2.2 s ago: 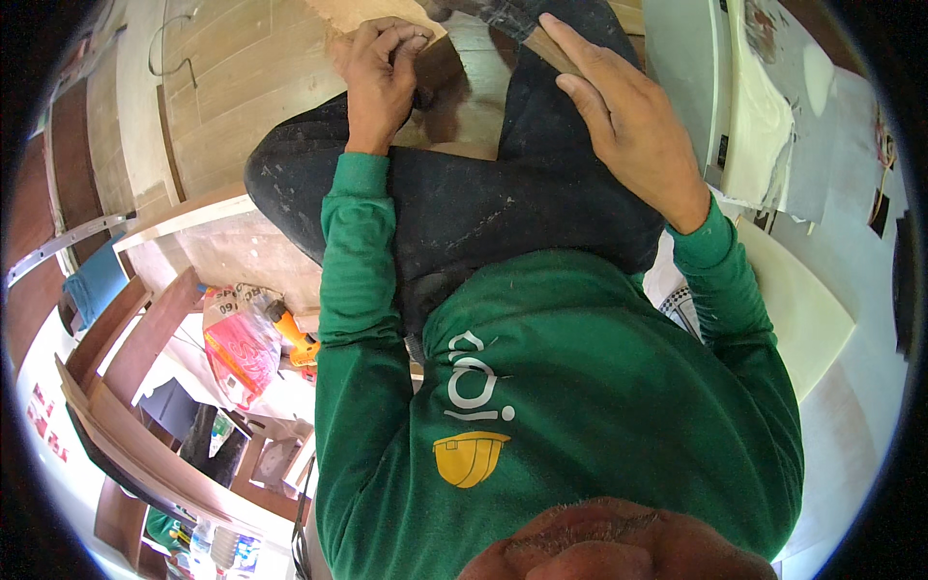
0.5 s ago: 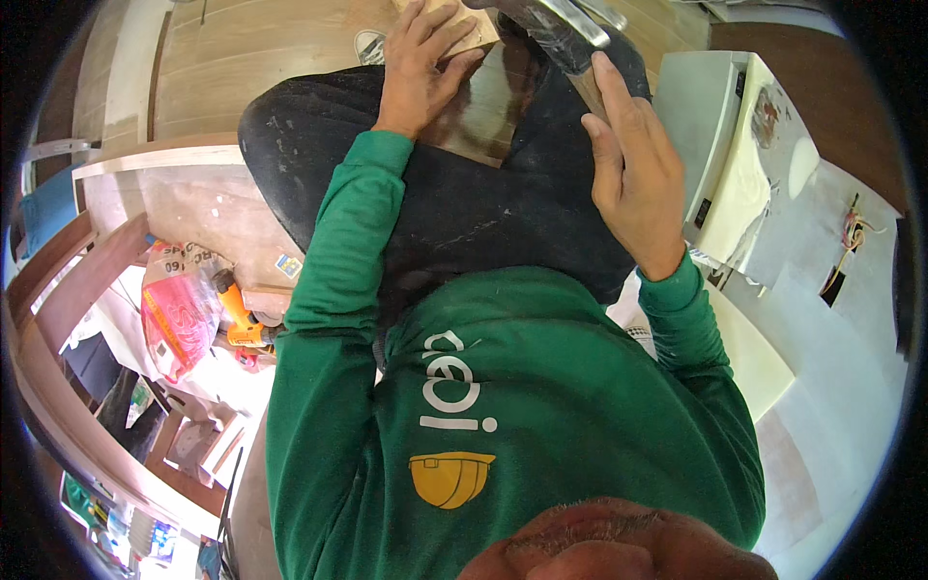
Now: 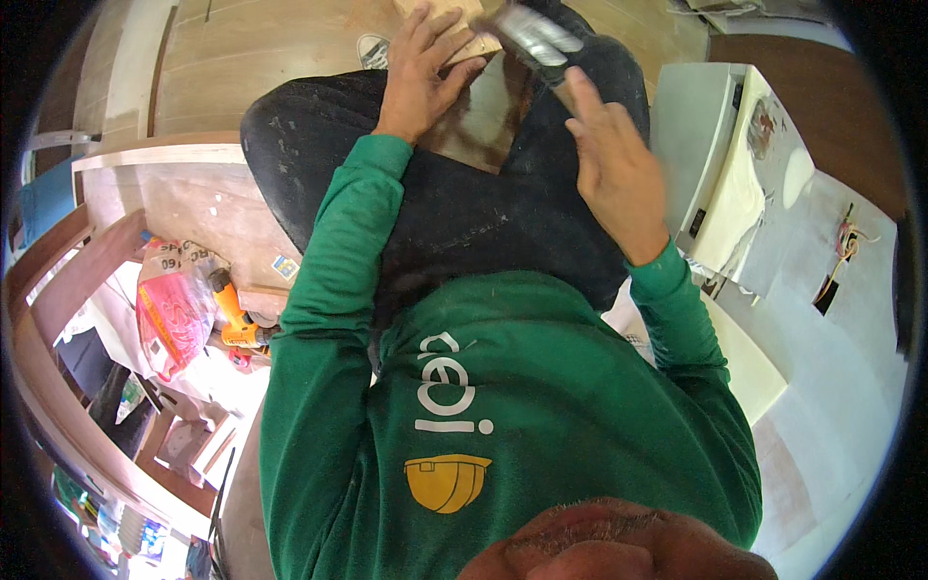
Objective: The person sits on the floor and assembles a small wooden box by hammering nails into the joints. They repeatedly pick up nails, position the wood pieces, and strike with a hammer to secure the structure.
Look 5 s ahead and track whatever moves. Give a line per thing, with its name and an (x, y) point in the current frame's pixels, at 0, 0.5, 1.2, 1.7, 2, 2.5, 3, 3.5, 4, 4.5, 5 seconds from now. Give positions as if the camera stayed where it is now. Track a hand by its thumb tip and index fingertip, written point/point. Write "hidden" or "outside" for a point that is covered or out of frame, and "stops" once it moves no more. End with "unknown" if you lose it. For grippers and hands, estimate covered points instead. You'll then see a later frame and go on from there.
claw hammer with wooden handle: (561, 87) (556, 76) (551, 75) (611, 61) (612, 48) (622, 65) (609, 72) (608, 76) (637, 85) (637, 83) (615, 75)
wooden box assembly: (458, 32) (448, 24) (441, 2) (428, 7) (428, 7) (428, 7) (428, 7) (428, 7) outside outside outside
left hand: (478, 64)/(476, 29) (475, 66)/(479, 29) (474, 66)/(479, 24) (230, 336)/(224, 334) (319, 357)/(315, 356) (325, 337)/(321, 336) (304, 351)/(302, 349) outside outside outside outside
right hand: (575, 129)/(567, 71) (576, 118)/(567, 65) (572, 109)/(567, 61) (609, 75)/(608, 50) (613, 71)/(611, 47) (620, 82)/(621, 58) (612, 85)/(603, 61) (607, 94)/(599, 72) (641, 96)/(622, 80) (636, 97)/(623, 80) (608, 98)/(607, 75)

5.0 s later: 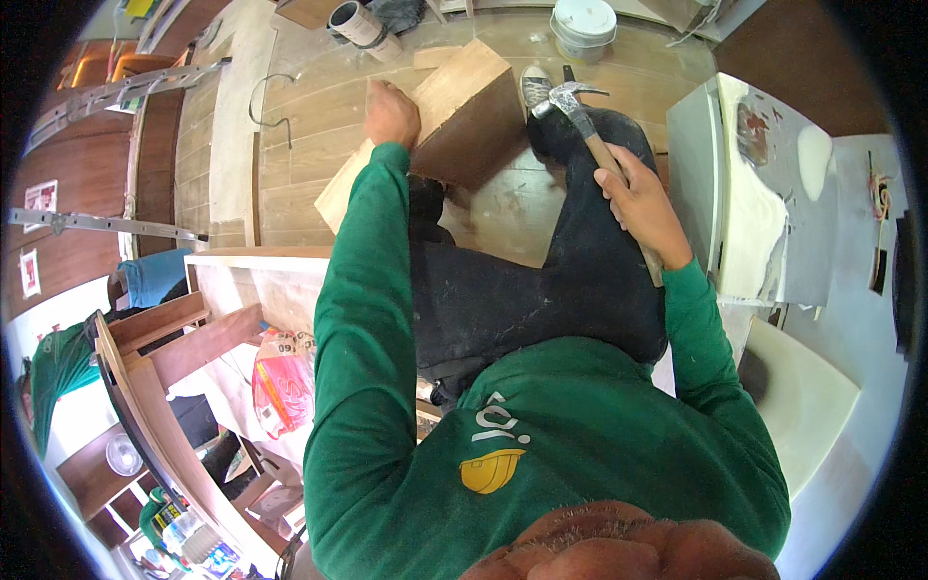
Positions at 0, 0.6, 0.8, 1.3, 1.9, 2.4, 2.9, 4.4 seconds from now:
claw hammer with wooden handle: (600, 151) (500, 113) (501, 113) (517, 109) (538, 106) (592, 116) (593, 118) (529, 91)
wooden box assembly: (442, 123) (433, 134) (423, 139) (417, 140) (431, 133) (444, 134) (441, 129) (436, 123)
small metal nail: hidden hidden hidden (375, 155) (416, 128) (439, 107) (475, 74) (491, 66)
left hand: (396, 86)/(389, 89) (392, 91)/(393, 93) (373, 103)/(370, 101) (381, 155)/(382, 152) (417, 129)/(417, 122) (442, 105)/(442, 102) (482, 73)/(482, 69) (488, 78)/(487, 66)
right hand: (598, 174)/(598, 151) (513, 138)/(509, 101) (514, 135)/(511, 101) (523, 129)/(524, 98) (542, 127)/(543, 97) (586, 132)/(585, 109) (588, 130)/(582, 113) (549, 125)/(542, 82)

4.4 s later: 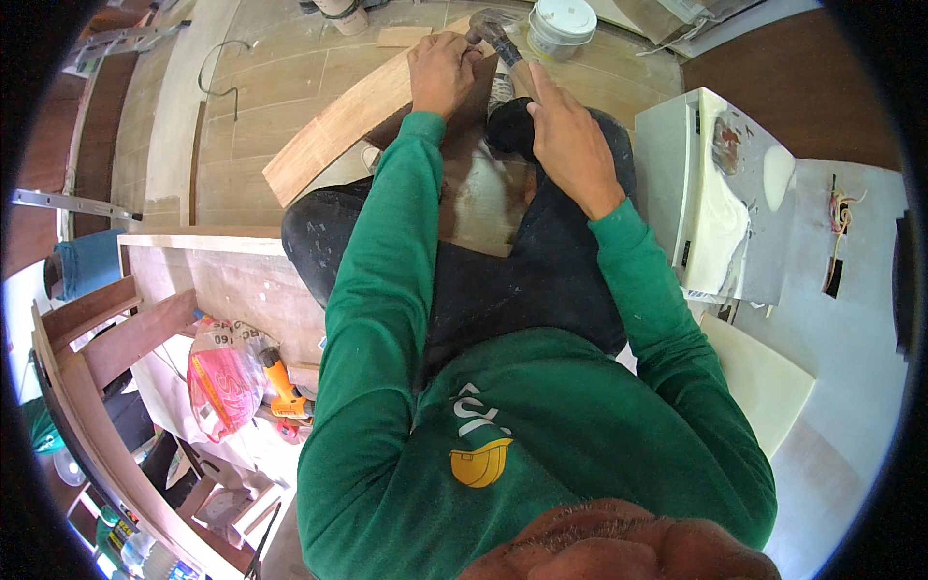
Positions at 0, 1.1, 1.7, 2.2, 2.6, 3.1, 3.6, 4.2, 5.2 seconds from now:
claw hammer with wooden handle: (522, 75) (553, 92) (527, 67) (514, 75) (521, 75) (522, 65) (525, 65) (596, 99) (583, 106)
left hand: (470, 58)/(471, 47) (443, 82)/(439, 53) (447, 83)/(441, 54) (451, 84)/(429, 44) (446, 79)/(439, 50) (453, 83)/(445, 54) (454, 80)/(447, 51) (264, 353)/(260, 350) (363, 421)/(356, 418)
right hand: (537, 112)/(536, 68) (560, 121)/(566, 79) (531, 103)/(536, 55) (522, 109)/(524, 64) (538, 110)/(534, 61) (531, 108)/(530, 58) (548, 103)/(537, 57) (593, 116)/(589, 92) (577, 120)/(581, 95)

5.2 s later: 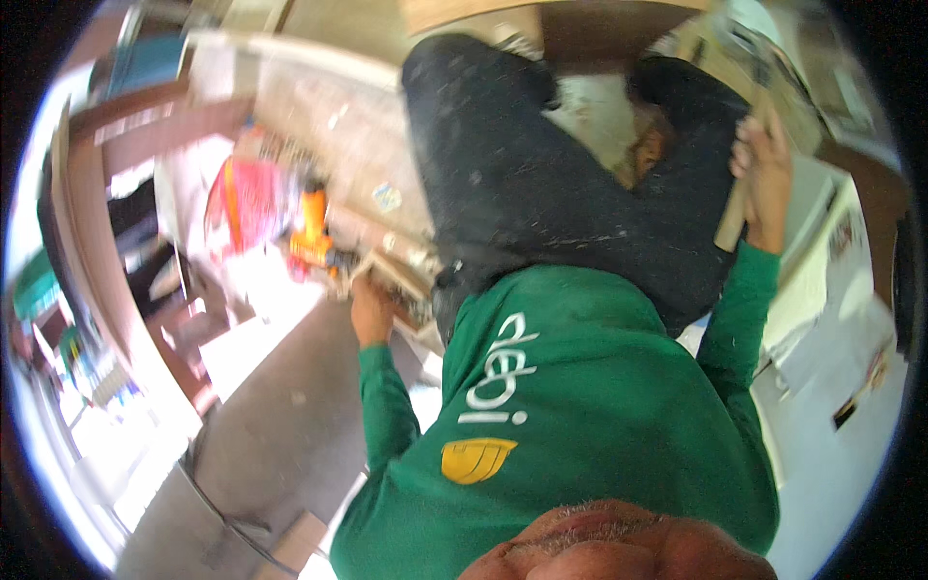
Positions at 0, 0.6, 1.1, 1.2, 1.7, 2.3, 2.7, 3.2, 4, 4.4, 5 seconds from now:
claw hammer with wooden handle: (760, 113) (757, 128) (749, 114) (752, 116) (754, 121) (743, 112) (644, 33) (616, 32) (679, 67) (662, 46) (632, 24)
wooden box assembly: (580, 22) (580, 22) (580, 22) (580, 22) (587, 6) (585, 7) (572, 3) stops
small metal nail: hidden (385, 122) (454, 51) (470, 38) outside outside outside outside hidden hidden hidden
left hand: (383, 285)/(376, 279) (390, 127)/(392, 125) (395, 87)/(397, 82) (426, 31)/(428, 30) outside outside outside outside (552, 3)/outside (548, 3)/outside (547, 4)/outside
right hand: (751, 121)/(759, 103) (749, 132)/(757, 109) (737, 119)/(749, 98) (740, 121)/(751, 100) (740, 129)/(754, 108) (725, 123)/(744, 103) (646, 75)/(663, 20) (634, 79)/(628, 25) (674, 100)/(691, 55) (662, 78)/(677, 29) (631, 62)/(644, 4)

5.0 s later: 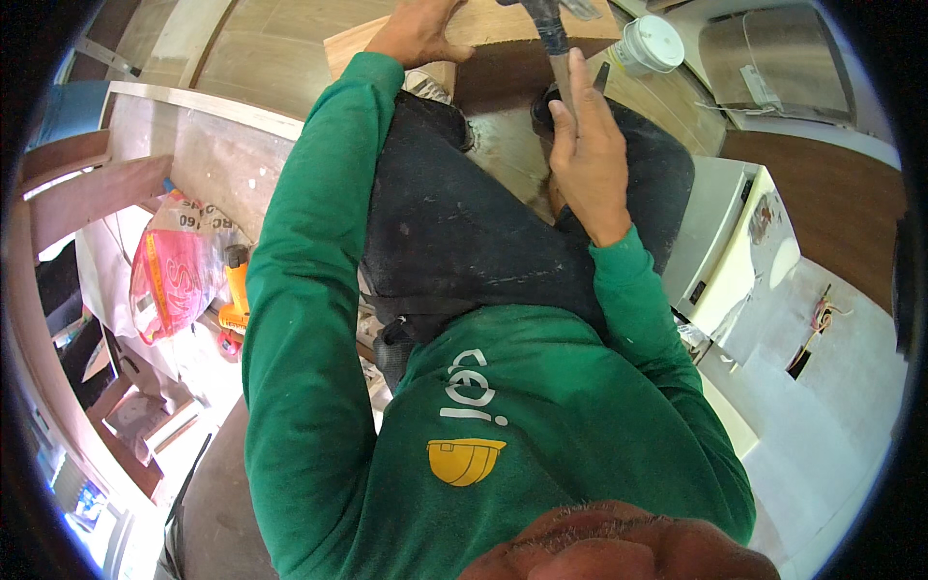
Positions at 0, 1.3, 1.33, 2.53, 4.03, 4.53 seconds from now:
claw hammer with wooden handle: (561, 70) (552, 76) (543, 74) (708, 158) (702, 156) (664, 174)
wooden box assembly: (486, 46) (492, 45) (491, 44) (509, 73) (509, 73) (512, 53)
left hand: (467, 50)/outside (473, 49)/outside (473, 50)/outside (327, 352)/(326, 348) (299, 305)/(297, 296) (524, 19)/(520, 19)
right hand: (558, 106)/(576, 50) (550, 116)/(544, 66) (551, 115)/(544, 65) (702, 159)/(705, 140) (691, 164)/(702, 146) (654, 186)/(665, 158)

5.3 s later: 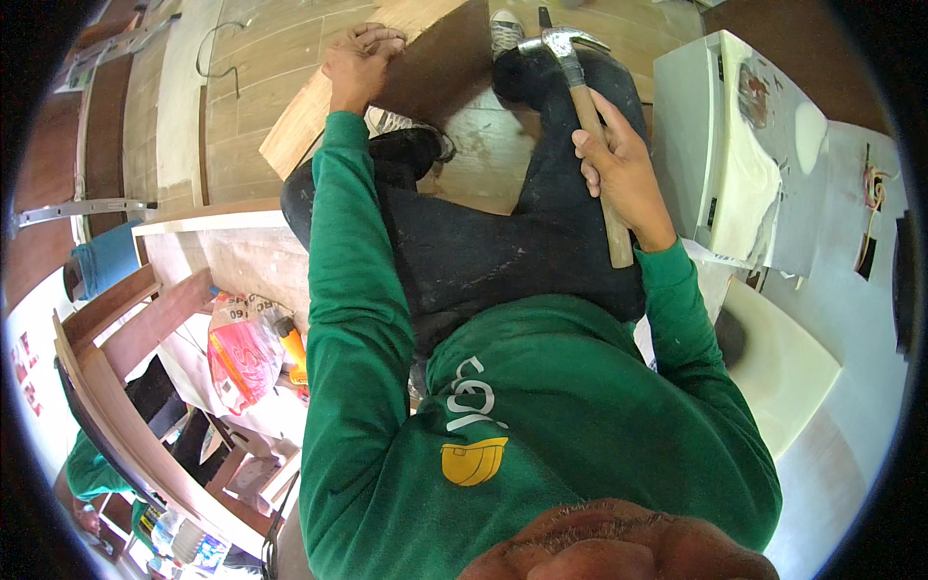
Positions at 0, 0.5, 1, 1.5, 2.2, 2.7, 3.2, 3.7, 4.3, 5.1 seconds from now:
claw hammer with wooden handle: (587, 113) (534, 85) (457, 46) (451, 48) (460, 46) (445, 55) (454, 47) (458, 38) (560, 32) (582, 45)
left hand: (399, 45)/(398, 37) (402, 46)/(396, 39) (412, 41)/(403, 32) (414, 40)/(404, 30) (415, 48)/(377, 24) (414, 49)/(377, 25) (415, 48)/(378, 22) (415, 51)/(378, 24) (415, 52)/(410, 40) (436, 20)/(430, 16)
right hand: (575, 134)/(583, 95) (544, 117)/(541, 60) (483, 81)/(455, 32) (480, 80)/(456, 33) (470, 83)/(453, 27) (471, 85)/(450, 36) (472, 88)/(448, 35) (487, 80)/(458, 31) (567, 60)/(567, 12) (579, 70)/(581, 36)

